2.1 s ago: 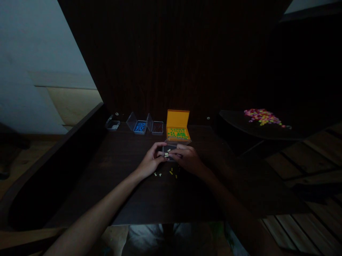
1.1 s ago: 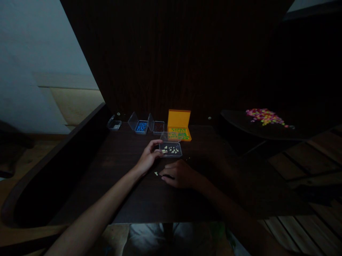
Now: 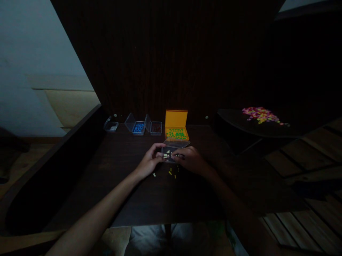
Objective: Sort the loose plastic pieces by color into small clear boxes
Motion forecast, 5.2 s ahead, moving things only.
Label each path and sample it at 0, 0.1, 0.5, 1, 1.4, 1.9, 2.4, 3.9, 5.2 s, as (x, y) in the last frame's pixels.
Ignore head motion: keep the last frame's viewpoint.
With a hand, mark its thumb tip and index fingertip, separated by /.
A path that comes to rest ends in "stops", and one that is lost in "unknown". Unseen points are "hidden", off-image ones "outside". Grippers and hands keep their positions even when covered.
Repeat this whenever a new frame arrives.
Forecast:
left hand: (165, 160)/(165, 147) (165, 160)/(165, 147) (166, 161)/(166, 148) (164, 160)/(165, 147) (163, 158)/(162, 145) stops
right hand: (173, 157)/(172, 157) (173, 157)/(172, 157) (172, 158)/(171, 157) (176, 155)/(173, 155) (162, 173)/(160, 173) (156, 179)/(157, 179) (160, 177)/(159, 177) (157, 173)/(156, 175) (164, 167)/(164, 165)

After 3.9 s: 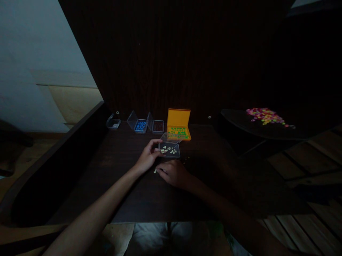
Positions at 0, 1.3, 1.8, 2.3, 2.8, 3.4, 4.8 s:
clear hinged box of cream pieces: (169, 149) (170, 149) (171, 153) (171, 154) (172, 154) (172, 154) (164, 140)
left hand: (162, 154)/(162, 143) (162, 154)/(163, 143) (167, 161)/(168, 147) (167, 161)/(169, 148) (166, 161)/(168, 147) (166, 160)/(168, 147) (159, 148)/(155, 146)
right hand: (158, 172)/(157, 173) (165, 165)/(165, 164) (173, 161)/(171, 160) (173, 162)/(171, 162) (175, 162)/(170, 160) (177, 160)/(171, 160) (185, 146)/(186, 145)

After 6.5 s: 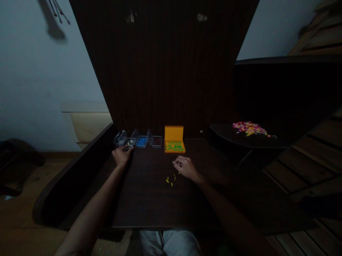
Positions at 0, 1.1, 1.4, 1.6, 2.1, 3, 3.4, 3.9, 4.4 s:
clear hinged box of cream pieces: (128, 144) (134, 141) stops
small clear box with white label: (120, 138) (120, 138) (120, 138) (120, 138) (119, 140) (121, 141) (117, 146) (153, 145) (169, 158)
left hand: (132, 148)/(128, 147) (137, 145)/(132, 145) (137, 146)/(131, 144) (136, 148)/(131, 144) (122, 148)/(118, 142) (123, 145)/(117, 145) (119, 151)/(111, 146) (150, 155)/(146, 142) (165, 168)/(167, 154)
right hand: (174, 162)/(177, 168) (175, 163)/(178, 169) (175, 163)/(179, 170) (176, 165)/(178, 171) (175, 165)/(178, 171) (175, 165)/(178, 171) (176, 162)/(180, 169) (181, 155)/(181, 161) (184, 171)/(184, 171)

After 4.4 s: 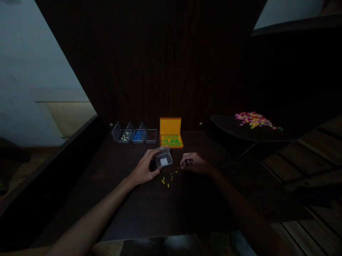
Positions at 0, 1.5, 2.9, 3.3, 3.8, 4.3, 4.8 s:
left hand: (160, 167)/(162, 150) (162, 168)/(165, 153) (162, 168)/(164, 154) (162, 168)/(164, 153) (165, 170)/(167, 156) (166, 171)/(168, 157) (164, 168)/(166, 155)
right hand: (181, 168)/(181, 167) (180, 169)/(178, 169) (179, 169)/(176, 168) (178, 168)/(178, 170) (171, 161)/(170, 163) (173, 161)/(171, 161) (178, 171)/(177, 172)

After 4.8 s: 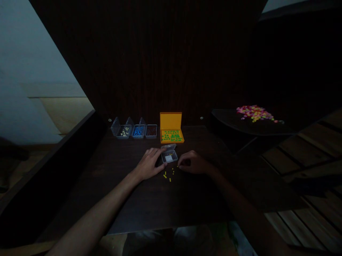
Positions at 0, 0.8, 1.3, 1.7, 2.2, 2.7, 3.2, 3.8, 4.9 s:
right hand: (180, 166)/(179, 167) (178, 168)/(178, 170) (172, 157)/(170, 158) (172, 156)/(171, 157) (175, 169)/(173, 168) (176, 171)/(173, 170) (176, 175)/(174, 173) stops

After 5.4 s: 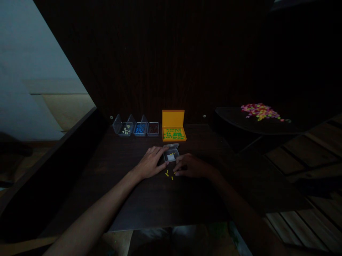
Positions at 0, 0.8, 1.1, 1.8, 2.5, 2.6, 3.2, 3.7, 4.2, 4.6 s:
right hand: (176, 176)/(173, 173) (175, 161)/(175, 162) (175, 157)/(175, 159) (174, 158)/(173, 158) (178, 158)/(173, 158) (178, 158)/(173, 159) (179, 160)/(173, 158) (174, 179)/(168, 171) (171, 182)/(165, 171) (169, 183)/(165, 178)

